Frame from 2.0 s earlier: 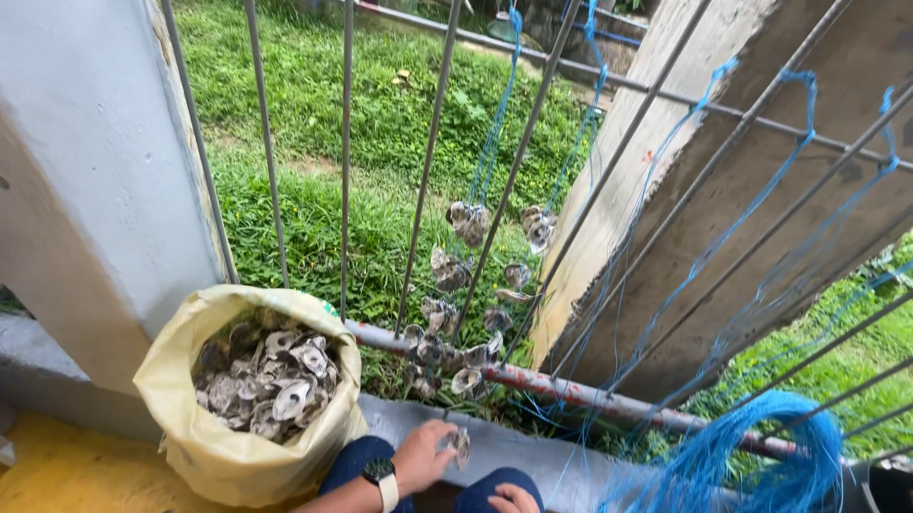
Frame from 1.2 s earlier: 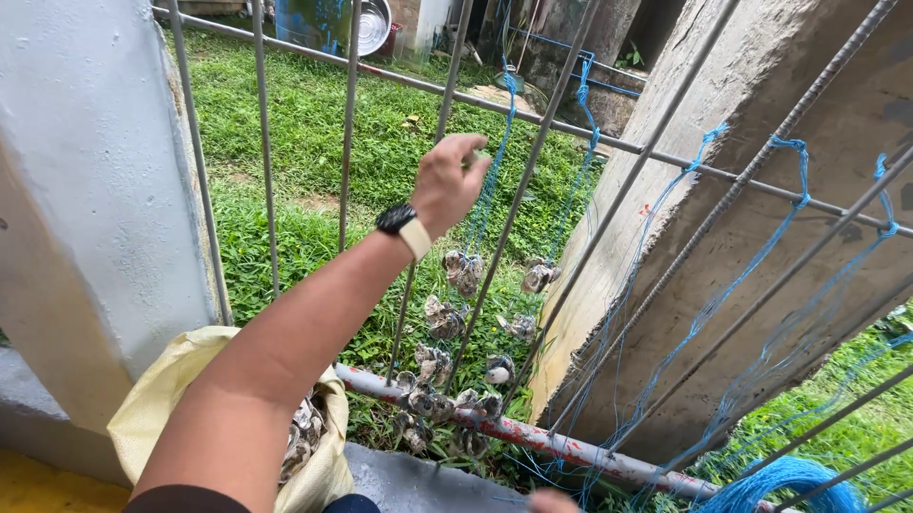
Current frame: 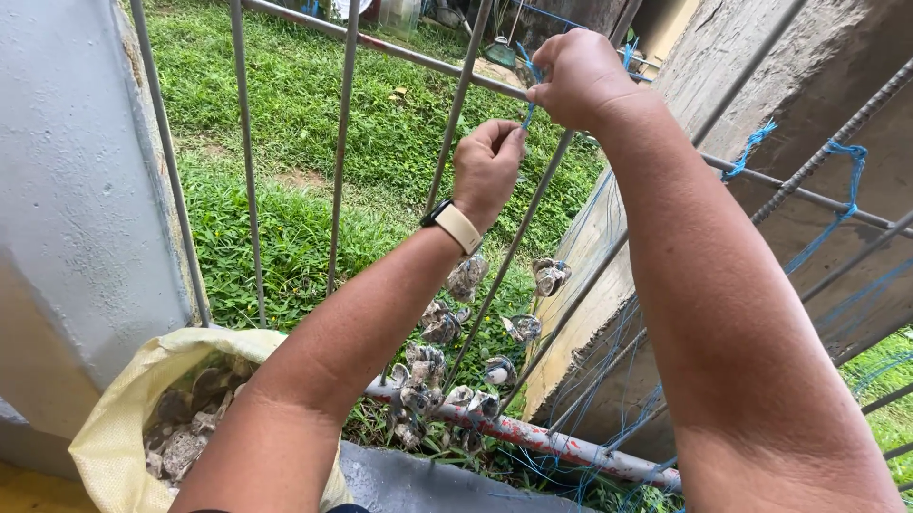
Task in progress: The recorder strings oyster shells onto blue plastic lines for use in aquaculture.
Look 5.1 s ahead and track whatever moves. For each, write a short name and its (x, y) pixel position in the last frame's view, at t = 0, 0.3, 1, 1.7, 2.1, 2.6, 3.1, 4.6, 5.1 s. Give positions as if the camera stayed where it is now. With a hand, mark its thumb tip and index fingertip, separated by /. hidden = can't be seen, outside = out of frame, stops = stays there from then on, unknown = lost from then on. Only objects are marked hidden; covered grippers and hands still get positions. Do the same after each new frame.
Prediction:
bunch of oyster shells strung on blue line: (439, 325) (440, 322) (434, 309) (432, 306) (425, 305) (422, 303) (417, 306) (410, 314) (409, 317)
left hand: (525, 133)/(530, 138) (525, 114)/(530, 122) (531, 90)/(535, 80) (527, 94)/(529, 88) (519, 92)/(526, 90) (519, 96)/(527, 84) (513, 93)/(518, 81) (499, 104)/(504, 106) (503, 108)/(506, 109)
right hand: (531, 95)/(541, 60) (536, 81)/(546, 64) (543, 84)/(540, 46) (541, 81)/(535, 66) (543, 83)/(539, 88) (538, 89)/(546, 54) (529, 83)/(539, 69) (507, 88)/(513, 93) (507, 94)/(513, 102)

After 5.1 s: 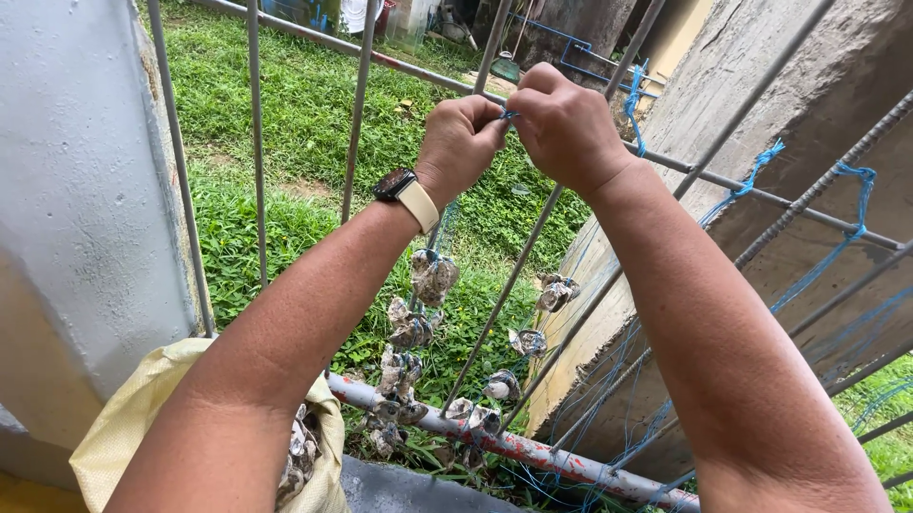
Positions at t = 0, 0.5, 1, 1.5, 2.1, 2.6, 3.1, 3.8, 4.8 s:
bunch of oyster shells strung on blue line: (411, 328) (412, 329) (412, 326) (412, 329) (412, 329) (410, 327) (410, 328) (415, 334) (465, 342)
left hand: (508, 120)/(511, 121) (508, 124)/(511, 126) (505, 122)/(512, 116) (506, 124)/(512, 120) (501, 130)/(508, 124) (498, 126)/(501, 117) (502, 137)/(508, 129) (496, 126)/(501, 127) (493, 98)/(490, 104)
right hand: (512, 107)/(518, 115) (513, 109)/(524, 109) (513, 115)/(510, 113) (521, 102)/(516, 108) (521, 104)/(517, 108) (531, 117)/(524, 119) (530, 112)/(525, 120) (504, 134)/(496, 132) (520, 135)/(516, 133)

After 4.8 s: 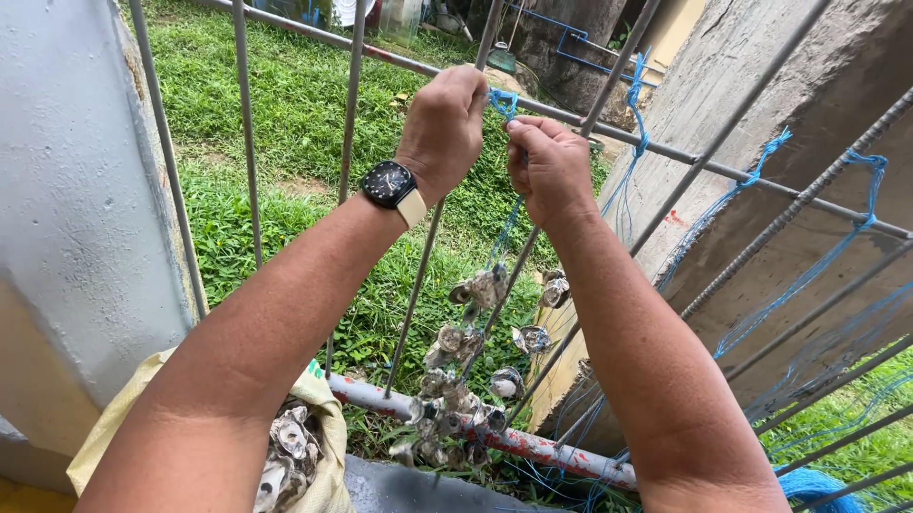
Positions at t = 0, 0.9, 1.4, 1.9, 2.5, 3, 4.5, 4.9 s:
bunch of oyster shells strung on blue line: (459, 341) (449, 340) (450, 341) (456, 344) (460, 341) (450, 339) (437, 334) (437, 337)
left hand: (484, 87)/(481, 93) (501, 127)/(492, 125) (500, 131)/(501, 128) (496, 151)/(492, 129) (495, 152)/(487, 134) (487, 117)/(499, 113) (491, 101)/(491, 114) (486, 101)/(486, 111)
right hand: (513, 126)/(509, 124) (526, 133)/(519, 119) (519, 131)/(512, 123) (518, 129)/(514, 127) (522, 135)/(514, 123) (520, 134)/(512, 134) (507, 107)/(503, 98) (510, 115)/(510, 100)

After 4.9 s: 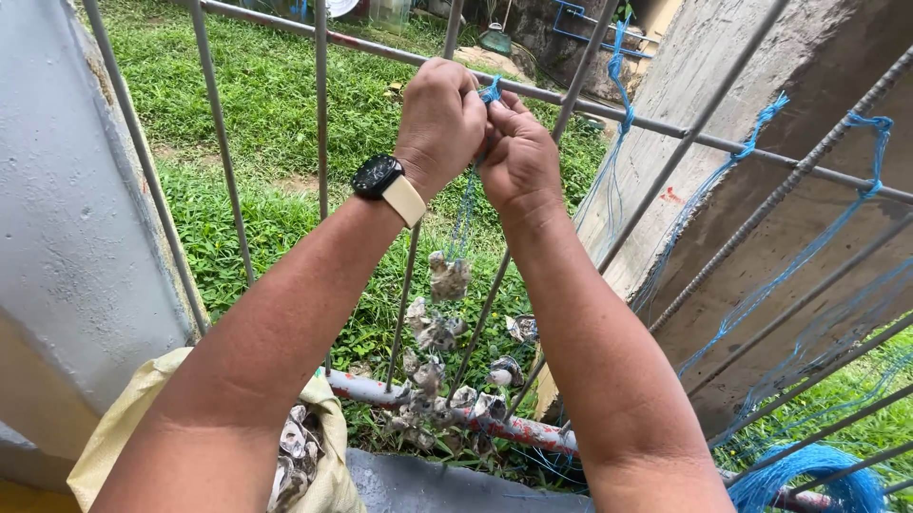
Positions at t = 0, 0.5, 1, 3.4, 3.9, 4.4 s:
bunch of oyster shells strung on blue line: (435, 331) (437, 326) (440, 337) hidden hidden outside
left hand: (473, 88)/(473, 98) (476, 97)/(483, 88) (477, 118)/(478, 114) unknown
right hand: (500, 101)/(498, 85) (495, 103)/(495, 89) (506, 119)/(501, 108) unknown

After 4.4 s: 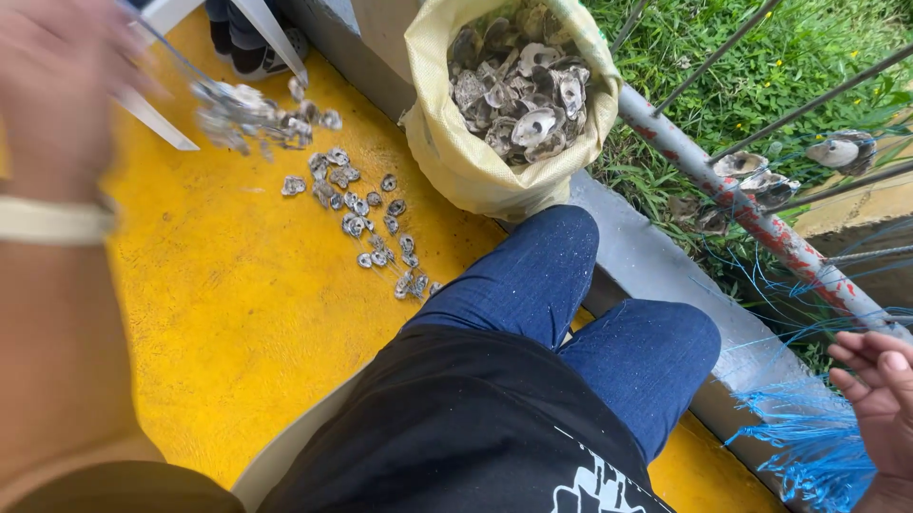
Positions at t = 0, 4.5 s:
left hand: (172, 66)/(192, 88) (578, 285)/(583, 277)
right hand: (887, 358)/(866, 349) (871, 300)/(852, 300)

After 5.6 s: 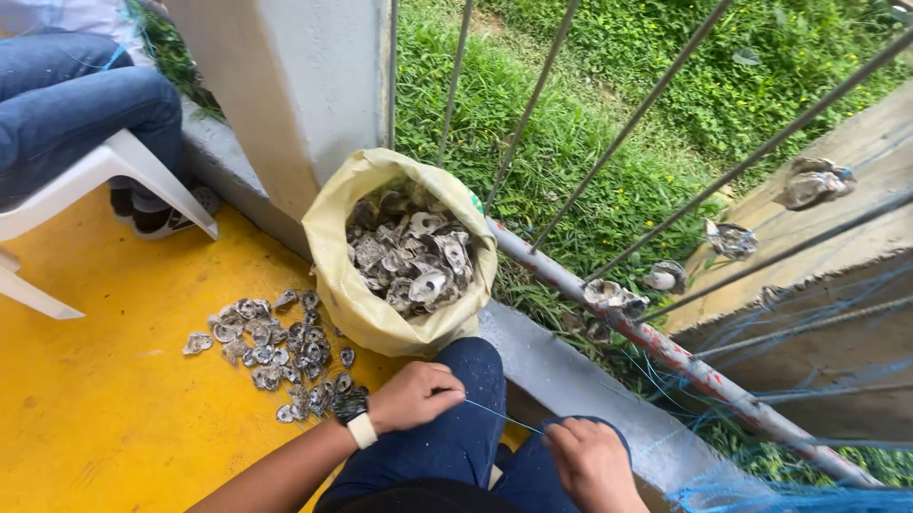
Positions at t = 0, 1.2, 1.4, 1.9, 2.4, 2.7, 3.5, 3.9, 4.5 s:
single blue plastic line: (506, 418) (570, 436) (581, 439) (591, 443) (596, 434) (592, 431) (548, 395) (561, 403) (582, 400)
small gray-brown oyster shell: hidden hidden hidden hidden hidden hidden (513, 293) (574, 362) (589, 373)
left hand: (462, 400)/(461, 400) (391, 198)/(400, 200) (385, 194)/(398, 194) (392, 190)/(395, 184) (377, 212)/(372, 219) (375, 220)/(368, 231) (497, 305)/(506, 289) (556, 372)/(568, 361) (573, 384)/(583, 376)
right hand: (549, 450)/(547, 435) (580, 444)/(576, 439) (587, 452)/(585, 444) (591, 453)/(596, 448) (596, 456)/(594, 447) (592, 458)/(590, 449) (560, 409)/(556, 402) (578, 411)/(571, 404) (590, 418)/(580, 413)

